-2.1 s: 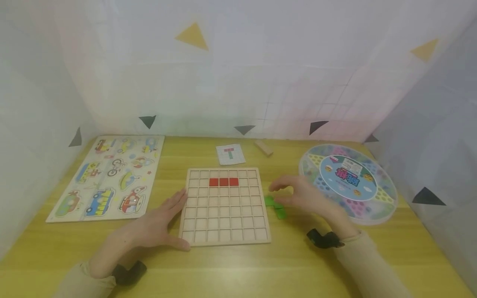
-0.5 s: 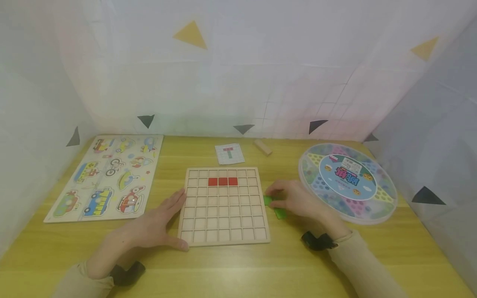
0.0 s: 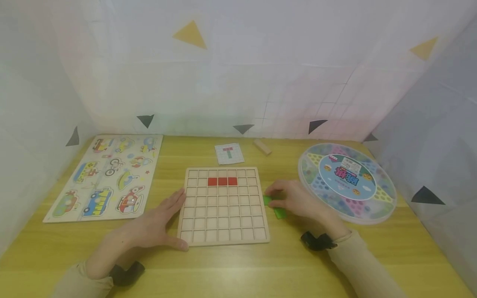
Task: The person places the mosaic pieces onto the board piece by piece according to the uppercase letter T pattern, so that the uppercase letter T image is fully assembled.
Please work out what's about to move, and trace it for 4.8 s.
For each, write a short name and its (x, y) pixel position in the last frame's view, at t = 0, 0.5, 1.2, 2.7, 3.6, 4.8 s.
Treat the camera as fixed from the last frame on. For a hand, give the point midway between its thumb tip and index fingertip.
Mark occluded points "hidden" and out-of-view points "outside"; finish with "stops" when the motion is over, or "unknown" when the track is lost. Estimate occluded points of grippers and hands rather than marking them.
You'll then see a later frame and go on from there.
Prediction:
green square mosaic tile: (267, 200) (267, 200) (267, 198) (227, 182) (220, 187) (221, 189)
right hand: (271, 200) (271, 200) (273, 198) (233, 183) (224, 188) (224, 189)

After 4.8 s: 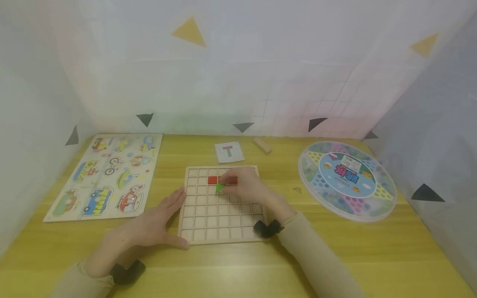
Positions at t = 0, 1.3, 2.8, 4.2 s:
right hand: (224, 188) (227, 188) (232, 180) (283, 191)

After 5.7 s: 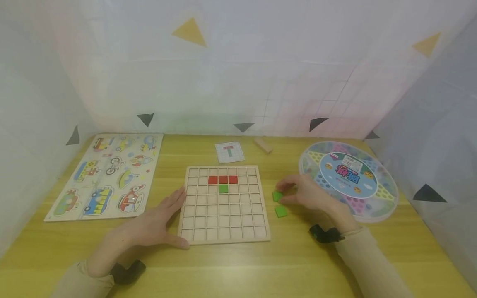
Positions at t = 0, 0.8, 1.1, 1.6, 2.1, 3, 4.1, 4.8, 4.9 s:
green square mosaic tile: (277, 196) (277, 196) (276, 196) (276, 196) (275, 196) (271, 192) (229, 186) (223, 189) (222, 190)
right hand: (282, 195) (282, 195) (282, 195) (281, 196) (281, 195) (278, 191) (235, 186) (228, 190) (227, 190)

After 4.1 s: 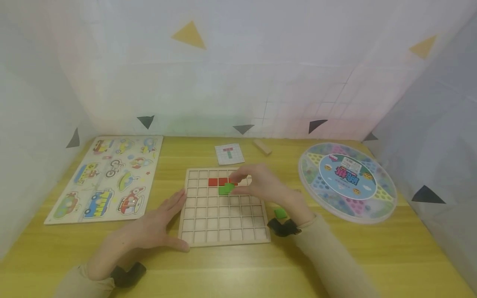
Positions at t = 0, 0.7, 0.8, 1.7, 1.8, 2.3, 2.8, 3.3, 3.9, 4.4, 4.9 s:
green square mosaic tile: (229, 188) (223, 191) (222, 191) (223, 195) (223, 195) (223, 198) stops
right hand: (235, 188) (228, 191) (227, 192) (229, 193) (229, 194) (228, 198) stops

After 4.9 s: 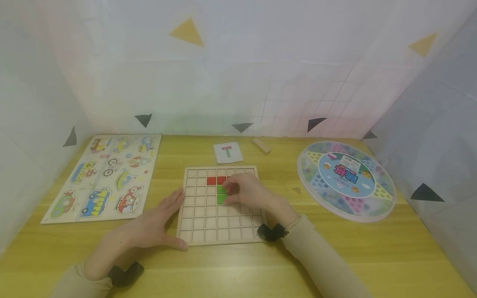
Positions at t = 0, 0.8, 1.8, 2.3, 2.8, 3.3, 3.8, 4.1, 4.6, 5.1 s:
green square mosaic tile: hidden (279, 213) (279, 213) (279, 213) (279, 211) (278, 208) (278, 207) (278, 207) (277, 208) (275, 202)
right hand: (227, 197) (233, 189) (288, 194) (287, 202) (283, 210) (283, 210) (283, 210) (283, 210) (283, 210) (282, 204)

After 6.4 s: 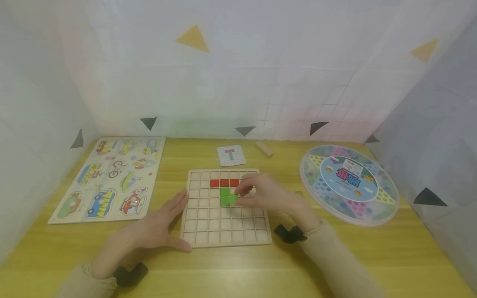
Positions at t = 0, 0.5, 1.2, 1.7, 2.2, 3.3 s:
green square mosaic tile: (233, 199) (226, 198) (225, 202) (225, 206) (225, 211) (225, 211)
right hand: (241, 202) (233, 203) (232, 206) (233, 209) (232, 212) (233, 213)

